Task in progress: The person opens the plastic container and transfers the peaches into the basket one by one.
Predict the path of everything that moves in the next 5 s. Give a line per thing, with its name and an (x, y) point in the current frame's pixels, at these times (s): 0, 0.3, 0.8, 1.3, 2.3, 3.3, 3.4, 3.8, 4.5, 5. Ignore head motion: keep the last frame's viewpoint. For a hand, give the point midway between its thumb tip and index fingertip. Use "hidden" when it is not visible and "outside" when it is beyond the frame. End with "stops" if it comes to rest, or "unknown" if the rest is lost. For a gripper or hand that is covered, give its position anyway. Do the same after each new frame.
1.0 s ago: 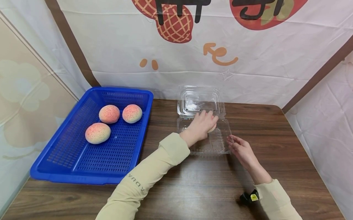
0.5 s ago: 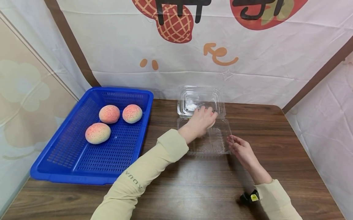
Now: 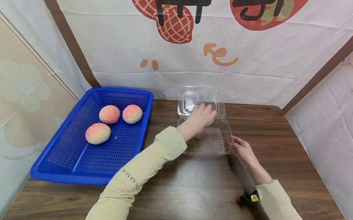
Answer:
pink and cream peach: (205, 118) (204, 117) (202, 115) (200, 113) (195, 109) (190, 108) (189, 108) (186, 108) (179, 107) (173, 106)
left hand: (200, 119) (199, 118) (197, 117) (195, 114) (190, 112) (186, 110) (185, 110) (182, 111) (177, 109) (170, 107)

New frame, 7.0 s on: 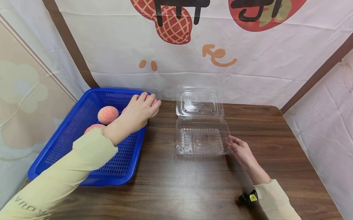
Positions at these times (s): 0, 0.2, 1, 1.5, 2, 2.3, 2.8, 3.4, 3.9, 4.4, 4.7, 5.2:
pink and cream peach: (147, 106) (145, 106) (136, 108) (129, 111) (127, 114) (126, 116) (125, 119) (124, 124) (124, 128) (124, 132) stops
left hand: (145, 106) (144, 106) (138, 107) (129, 111) (126, 115) (124, 118) (124, 121) (123, 126) (123, 130) (122, 133) stops

